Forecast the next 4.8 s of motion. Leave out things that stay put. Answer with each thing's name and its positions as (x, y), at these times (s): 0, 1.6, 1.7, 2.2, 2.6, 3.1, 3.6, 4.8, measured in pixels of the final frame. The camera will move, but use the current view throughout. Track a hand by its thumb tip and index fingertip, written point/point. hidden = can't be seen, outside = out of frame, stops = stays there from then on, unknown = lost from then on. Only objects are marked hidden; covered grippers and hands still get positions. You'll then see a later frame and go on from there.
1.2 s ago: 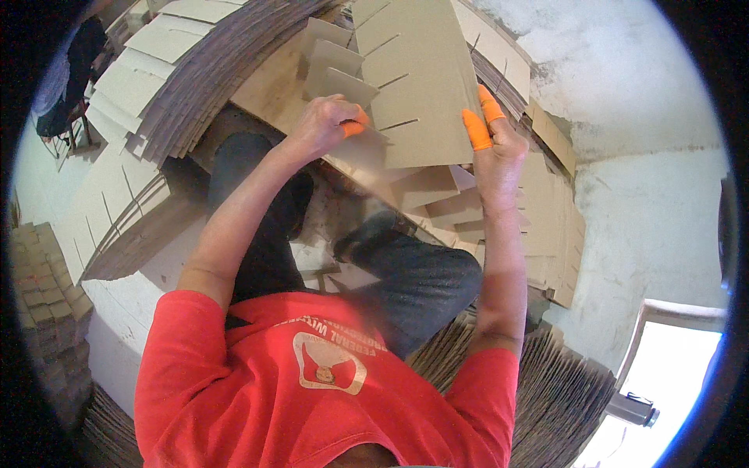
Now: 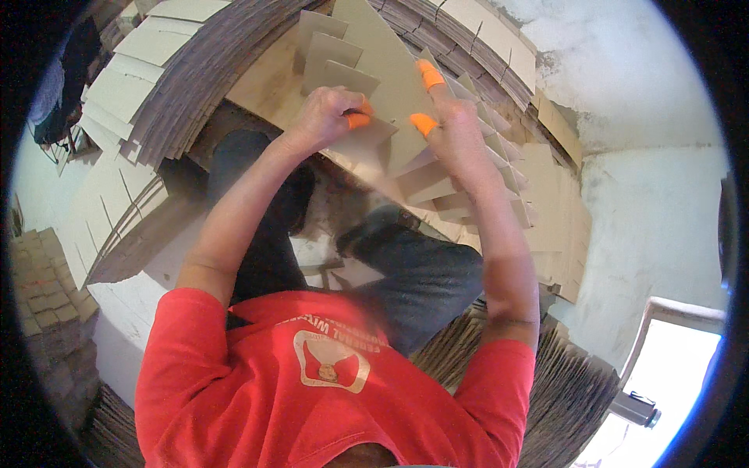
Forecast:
cardboard divider grid: (404, 131) (370, 28) (350, 7) outside stops
short slotted cardboard sheet: hidden (545, 210) (545, 210) (545, 210) (555, 204) (563, 212) (620, 174) (569, 170)
left hand: (363, 122)/(364, 113) (397, 79)/(455, 60) (375, 47)/(428, 24) (278, 60)/(285, 23) (328, 164)/(343, 138) (327, 153)/(342, 134) (472, 53)/(492, 30) (482, 57)/(505, 53)
right hand: (414, 120)/(421, 68) (559, 187)/(588, 171) (558, 194)/(584, 178) (536, 253)/(545, 244) (532, 237)/(555, 230) (555, 233)/(570, 227) (551, 240)/(556, 232) (489, 203)/(494, 200)

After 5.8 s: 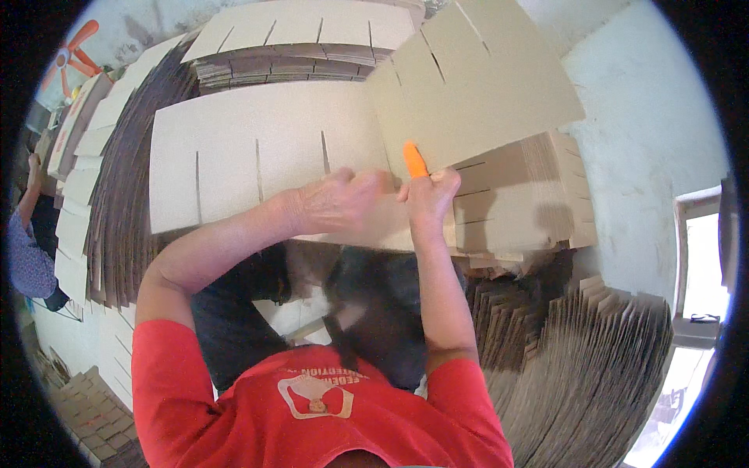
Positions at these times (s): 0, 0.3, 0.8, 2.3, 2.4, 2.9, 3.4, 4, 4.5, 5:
short slotted cardboard sheet: (470, 88) (455, 106) (452, 108) (439, 119) (436, 119) (431, 117) (436, 120) (430, 112) (436, 117) (435, 119)
long slotted cardboard strip: (293, 152) (324, 176) (322, 172) hidden hidden hidden hidden hidden hidden hidden
long slotted cardboard strip: (304, 26) (304, 26) (310, 29) (323, 158) (321, 158) (320, 162) (326, 162) (323, 182) hidden hidden
long slotted cardboard strip: hidden hidden hidden (303, 26) (303, 26) (298, 31) (298, 62) (304, 89) (337, 152) (340, 151)
long slotted cardboard strip: hidden hidden hidden hidden hidden hidden hidden (312, 25) (312, 25) (298, 34)
left hand: (356, 206)/(374, 181) (345, 65)/(346, 29) (332, 40)/(345, 24) (342, 70)/(336, 37) (324, 51)/(326, 23) (316, 36)/(329, 18) (340, 80)/(351, 63) (343, 134)/(353, 119) (347, 61)/(347, 28) (330, 34)/(337, 17)
right hand: (421, 175)/(415, 175) (402, 189)/(404, 190) (403, 192)/(398, 190) (416, 182)/(410, 171) (412, 180)/(408, 171) (403, 177)/(400, 173) (411, 182)/(409, 173) (412, 171)/(412, 174) (425, 167)/(428, 163) (420, 172)/(424, 183)

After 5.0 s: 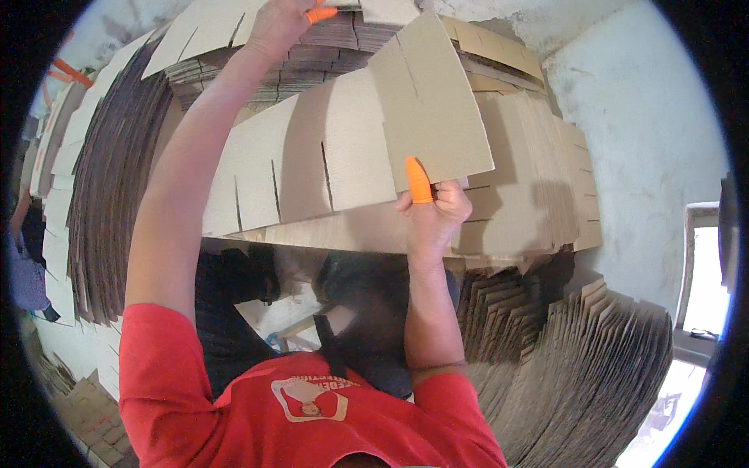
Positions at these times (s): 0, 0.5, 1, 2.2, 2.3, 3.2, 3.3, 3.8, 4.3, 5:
short slotted cardboard sheet: (431, 108) (429, 103) (419, 87) (427, 181) stops
long slotted cardboard strip: hidden hidden hidden (300, 185) (300, 185) (300, 185) (300, 185) (300, 185) (296, 181) (309, 166)
long slotted cardboard strip: (316, 152) (313, 159) (300, 202) (289, 139) stops
long slotted cardboard strip: (269, 18) (293, 26) (255, 97) (236, 159) (236, 159) (236, 159) (236, 159) (236, 159) (236, 159) (243, 128)
short slotted cardboard sheet: hidden hidden hidden (509, 159) (509, 159) (584, 120) (600, 128) (445, 133) (428, 126) (399, 138)
left hand: (308, 15)/outside (344, 49)/(353, 32) (328, 99)/(339, 72) (165, 222)/(153, 200) (162, 206)/(161, 184) (183, 206)/(167, 174) (228, 210)/(208, 171) (310, 214)/(310, 201) (296, 166)/(290, 149) (273, 113)/(268, 94)
right hand: (412, 172)/(417, 185) (399, 191)/(414, 194) (400, 168)/(467, 129) (528, 190)/(554, 177) (528, 207)/(553, 194) (608, 188)/(619, 176) (632, 184)/(647, 166) (541, 165)/(559, 119) (514, 159)/(532, 110) (484, 160)/(492, 111)

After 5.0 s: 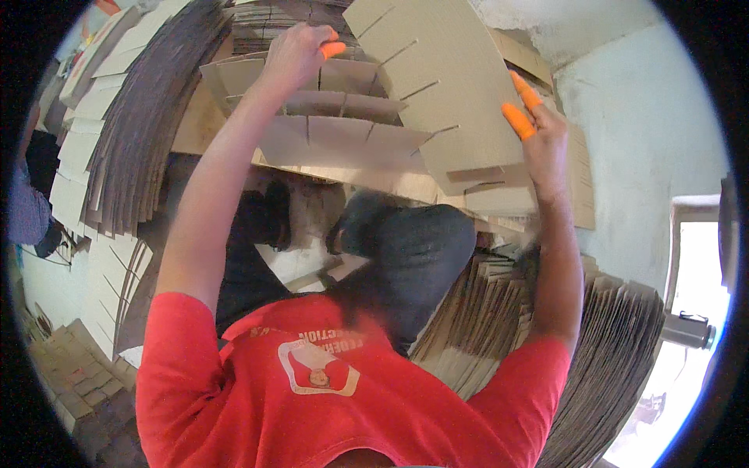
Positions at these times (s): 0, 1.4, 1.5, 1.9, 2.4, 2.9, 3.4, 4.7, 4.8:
long slotted cardboard strip: (328, 51) (323, 52) (324, 53) (353, 53) stops
short slotted cardboard sheet: (442, 88) (400, 93) (399, 95) (400, 106) stops
short slotted cardboard sheet: hidden hidden hidden (529, 147) (529, 147) (590, 105) (421, 63) (355, 104) (358, 104)
left hand: (339, 56)/(337, 41) (322, 48)/(325, 41) (324, 47)/(327, 41) (352, 53)/(364, 24) (324, 58)/(336, 22) (285, 133)/(282, 99) (331, 136)/(334, 124) (331, 133)/(338, 111) (323, 134)/(326, 100)
right hand: (506, 108)/(513, 75) (446, 147)/(445, 104) (447, 149)/(443, 104) (447, 130)/(464, 99) (532, 184)/(547, 177) (603, 153)/(624, 148) (485, 83)/(497, 34) (387, 122)/(385, 83) (462, 104)/(473, 82)

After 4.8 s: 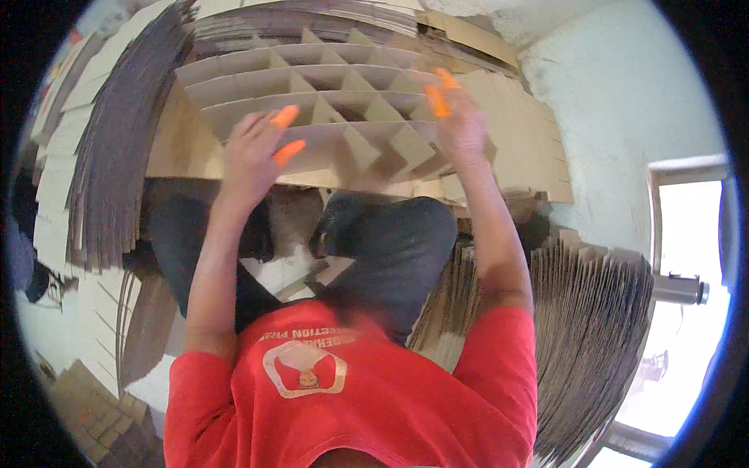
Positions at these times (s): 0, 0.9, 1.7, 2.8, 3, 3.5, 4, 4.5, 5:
long slotted cardboard strip: (345, 146) (345, 146) (313, 162) (319, 155) (317, 153) (323, 151) (321, 143) (304, 128) (79, 88)
short slotted cardboard sheet: (503, 135) (490, 55) (266, 76) (271, 56) (267, 56) (261, 93) (266, 105) hidden hidden
left hand: (295, 143)/(295, 109) (250, 143)/(245, 120) (260, 143)/(255, 137) (264, 144)/(263, 136) (268, 145)/(266, 135) (270, 142)/(269, 133) (276, 127)/(276, 80) (267, 92)/(284, 64) (110, 106)/(102, 66)
right hand: (428, 97)/(437, 74) (553, 75)/(576, 55) (340, 52)/(334, 11) (347, 51)/(344, 14) (341, 57)/(338, 17) (301, 111)/(302, 102) (370, 52)/(387, 37) (343, 116)/(346, 93) (446, 134)/(451, 105)

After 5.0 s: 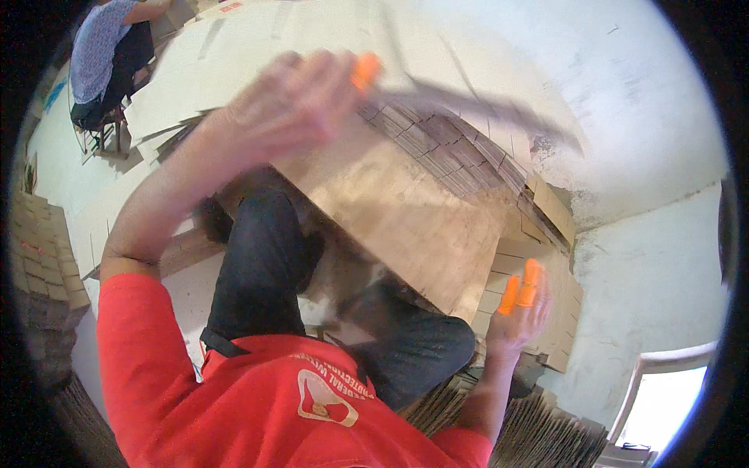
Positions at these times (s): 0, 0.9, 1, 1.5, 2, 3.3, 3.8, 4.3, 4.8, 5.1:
long slotted cardboard strip: (345, 64) (366, 56) stops
short slotted cardboard sheet: (521, 287) (521, 287) (520, 291) (576, 275) (557, 256) (557, 236) (542, 229) (527, 226) (534, 228) (536, 222)
long slotted cardboard strip: (468, 105) (468, 105) (468, 105) (468, 105) (465, 106) (450, 155) (432, 207) (428, 213) (433, 213) (434, 221)
long slotted cardboard strip: hidden hidden hidden hidden hidden (488, 117) (488, 117) (465, 114) (470, 124) (465, 142)
left hand: (336, 97)/(363, 66) (338, 232)/(346, 217) (336, 230)/(344, 216) (405, 177)/(417, 165) (471, 134)/(475, 119) (451, 198)/(465, 191) (461, 234)/(480, 208) (473, 138)/(478, 130) (479, 145)/(489, 141) (460, 181)/(470, 175)
right hand: (515, 280)/(529, 263) (532, 312)/(548, 307) (532, 310)/(545, 304) (568, 321)/(575, 323) (535, 300)/(531, 305) (512, 266)/(509, 277) (491, 256)/(489, 263) (481, 255)/(478, 256) (478, 261)/(478, 268) (481, 251)/(477, 262)

